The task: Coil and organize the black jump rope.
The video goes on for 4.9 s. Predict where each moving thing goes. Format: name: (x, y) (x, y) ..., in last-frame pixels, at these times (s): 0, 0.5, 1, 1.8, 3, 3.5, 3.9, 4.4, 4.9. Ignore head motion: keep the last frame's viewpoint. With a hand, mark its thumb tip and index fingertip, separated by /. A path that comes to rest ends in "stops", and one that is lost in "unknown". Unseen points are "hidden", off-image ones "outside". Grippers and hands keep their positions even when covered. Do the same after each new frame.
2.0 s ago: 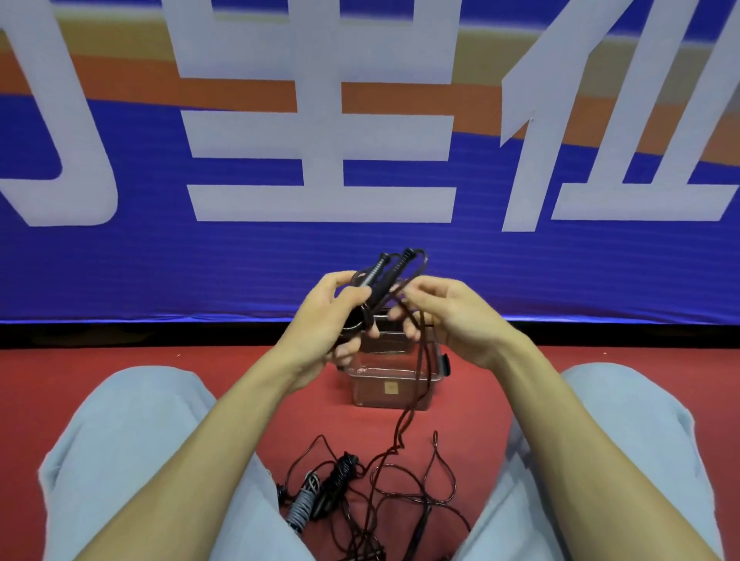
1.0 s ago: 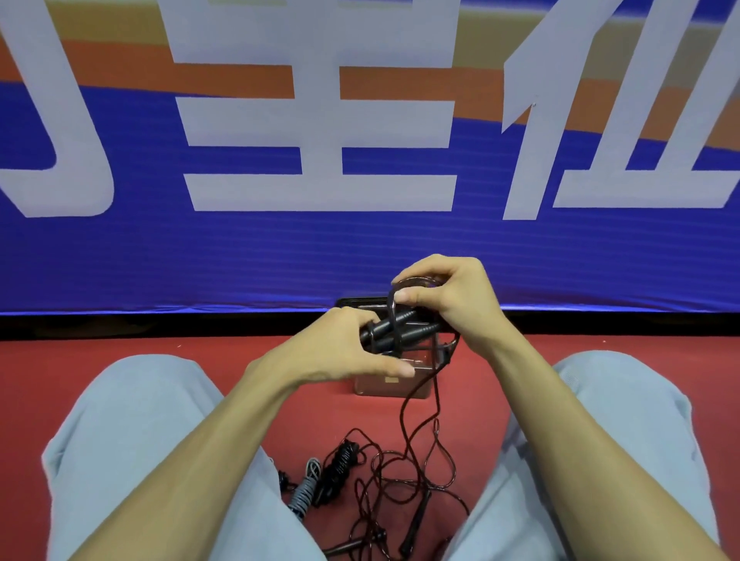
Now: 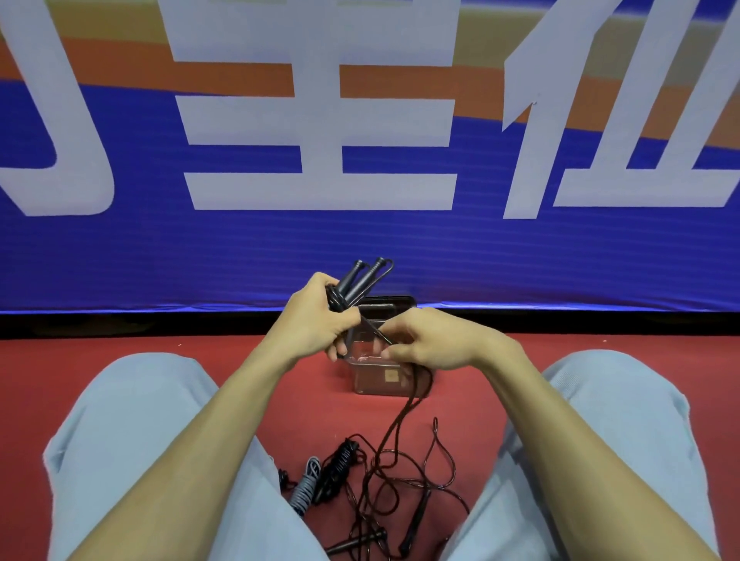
black jump rope: (345, 295) (363, 326) (380, 340) (339, 279) (375, 308) (355, 288) (334, 298) (385, 336) (388, 299)
left hand: (355, 312)/(346, 296) (378, 353)/(355, 337) (383, 364)/(363, 358) (343, 290)/(348, 267) (388, 325)/(383, 295) (369, 302)/(354, 287) (339, 317)/(333, 295) (401, 364)/(369, 340) (392, 314)/(391, 293)
right hand: (383, 353)/(387, 360) (382, 304)/(375, 300) (394, 314)/(395, 319) (388, 348)/(398, 358) (401, 269)/(412, 301) (398, 267)/(402, 300) (361, 330)/(381, 349) (387, 303)/(401, 296) (401, 284)/(396, 302)

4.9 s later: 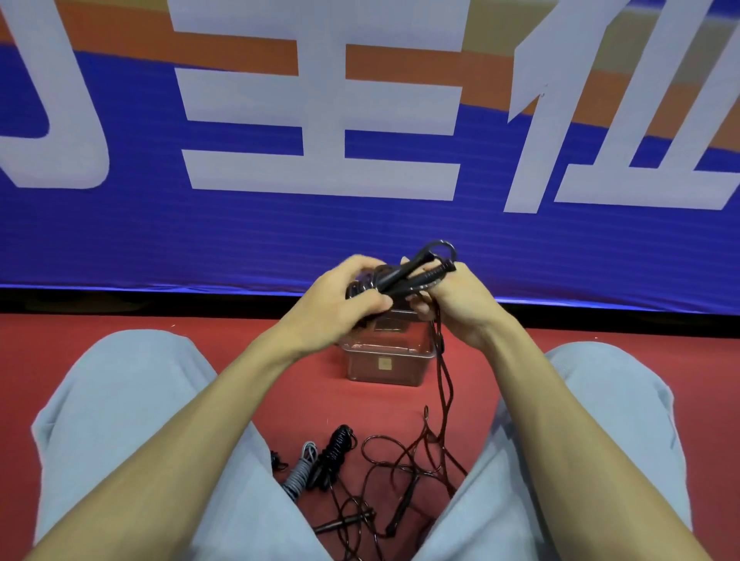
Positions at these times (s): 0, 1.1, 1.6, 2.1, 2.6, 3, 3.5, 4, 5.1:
black jump rope: (387, 285) (387, 323) (379, 287) (331, 266) (360, 315) (380, 322) (346, 264) (349, 293) (360, 292)
left hand: (391, 298)/(391, 279) (409, 351)/(391, 322) (389, 286)/(380, 296) (346, 269)/(336, 267) (366, 331)/(371, 308) (399, 341)/(380, 336) (351, 257)/(359, 250) (354, 304)/(349, 284) (363, 269)/(383, 258)
right hand: (401, 270)/(396, 287) (383, 295)/(393, 283) (402, 267)/(397, 285) (382, 317)/(388, 331) (376, 310)/(385, 312) (392, 289)/(399, 292) (398, 310)/(405, 317) (376, 315)/(388, 322) (386, 298)/(388, 311)

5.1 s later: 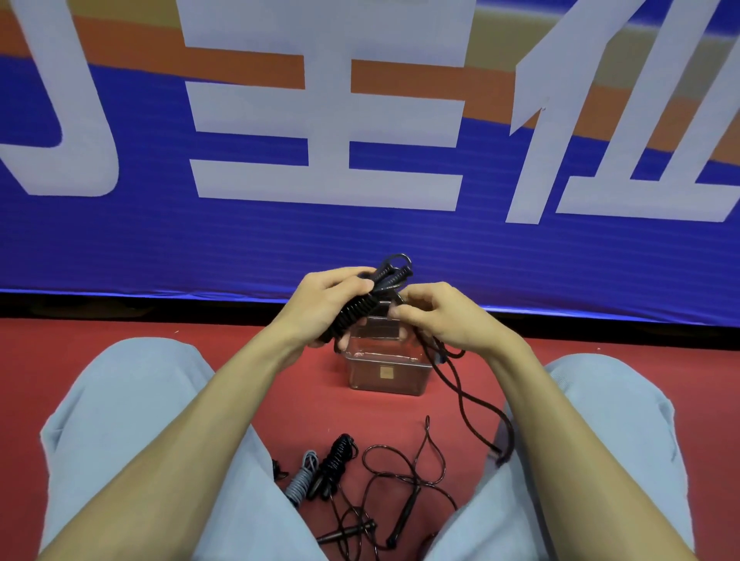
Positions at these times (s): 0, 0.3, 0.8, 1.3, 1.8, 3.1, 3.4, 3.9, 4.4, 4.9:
black jump rope: (363, 303) (333, 274) (358, 308) (373, 336) (332, 288) (352, 301) (357, 300) (325, 271) (334, 284) (369, 341)
left hand: (367, 280)/(387, 270) (350, 266)/(347, 273) (361, 313)/(354, 291) (403, 350)/(388, 332) (348, 247)/(362, 272) (362, 307)/(354, 288) (369, 306)/(355, 293) (341, 270)/(335, 268) (347, 286)/(331, 272) (379, 359)/(382, 334)
right hand: (389, 309)/(391, 322) (384, 330)/(391, 336) (376, 341)/(387, 345) (389, 308)/(390, 308) (407, 266)/(390, 273) (390, 331)/(383, 322) (385, 324)/(390, 315) (382, 300)/(398, 335) (374, 335)/(390, 348) (381, 320)/(387, 316)

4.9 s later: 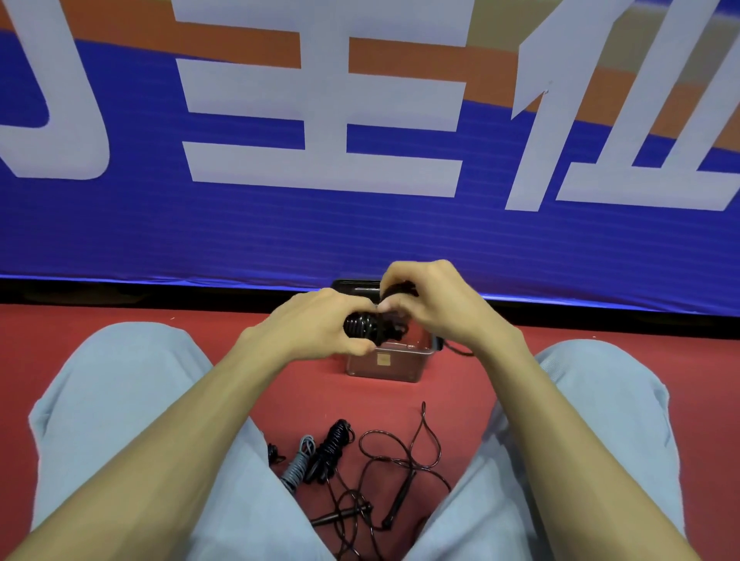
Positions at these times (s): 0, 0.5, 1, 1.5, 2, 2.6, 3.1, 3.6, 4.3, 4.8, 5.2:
black jump rope: (365, 326) (350, 302) (317, 281) (361, 294) (365, 324) (357, 294) (322, 280) (343, 298) (355, 272) (373, 284) (368, 285)
left hand: (376, 344)/(379, 319) (379, 274)/(381, 297) (334, 242)/(339, 259) (370, 302)/(368, 276) (395, 341)/(365, 327) (380, 264)/(382, 237) (342, 241)/(347, 254) (370, 258)/(374, 272) (381, 280)/(373, 263) (394, 296)/(385, 266) (390, 298)/(386, 264)
right hand: (378, 305)/(384, 301) (387, 291)/(389, 300) (377, 295)/(378, 306) (399, 315)/(388, 323) (377, 314)/(377, 305) (393, 276)/(397, 291) (373, 273)/(365, 264) (388, 254)/(384, 221) (386, 275)/(391, 275) (396, 292)/(401, 292) (384, 277)/(414, 267)

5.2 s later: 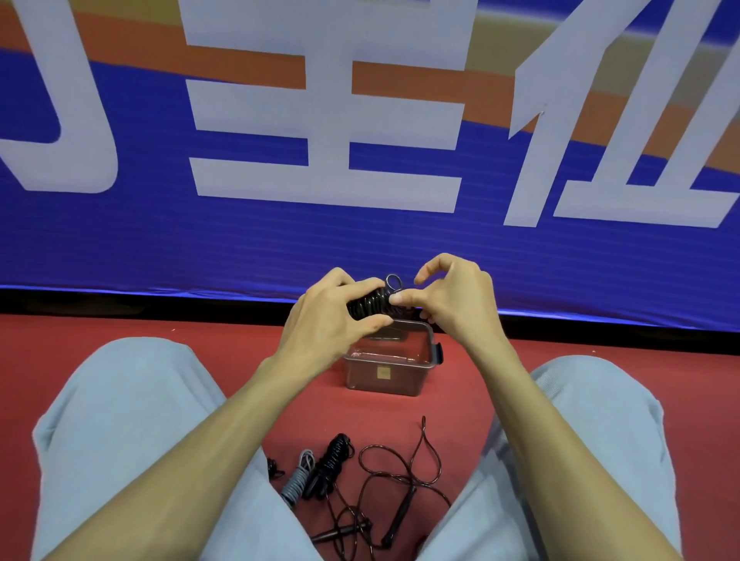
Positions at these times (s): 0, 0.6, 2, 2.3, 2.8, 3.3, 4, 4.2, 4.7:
black jump rope: (371, 303) (370, 303) (294, 433) (300, 447) (285, 466) stops
black jump rope: (393, 502) (393, 502) (393, 502) (393, 502) (398, 503) (380, 443) (354, 355) (335, 308) (369, 311)
left hand: (391, 314)/(387, 281) (389, 316)/(382, 284) (294, 447)/(284, 433) (290, 459)/(283, 441) (369, 475)/(379, 474) (378, 445)/(377, 446) (366, 306)/(348, 326) (361, 247)/(334, 274) (360, 249)/(355, 282)
right hand: (386, 293)/(415, 284) (403, 265)/(404, 280) (390, 443)/(385, 450) (407, 486)/(404, 490) (404, 496)/(409, 512) (384, 446)/(389, 446) (385, 305)/(362, 328) (351, 297)/(342, 313) (359, 290)/(362, 295)

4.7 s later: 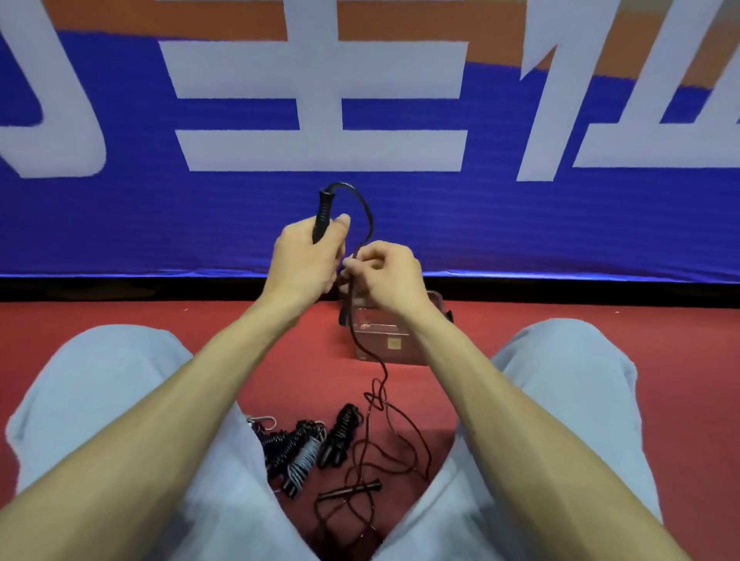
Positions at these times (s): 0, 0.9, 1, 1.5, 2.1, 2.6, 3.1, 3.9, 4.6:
black jump rope: (350, 283) (340, 281) (331, 276) (332, 291) (338, 289) (331, 300) (326, 305) (361, 313) (332, 302)
left hand: (343, 215)/(338, 252) (339, 251)/(348, 260) (309, 232)/(318, 240) (310, 244)/(326, 243) (330, 250)/(330, 248) (280, 235)/(290, 234) (306, 243)/(309, 238) (372, 305)/(389, 301) (314, 228)/(319, 227)
right hand: (347, 261)/(351, 266) (407, 217)/(388, 222) (370, 247)/(350, 263) (349, 296)/(349, 299) (374, 288)/(375, 275) (386, 295)/(375, 311) (334, 330)/(349, 330) (422, 231)/(408, 238) (350, 297)/(343, 302)

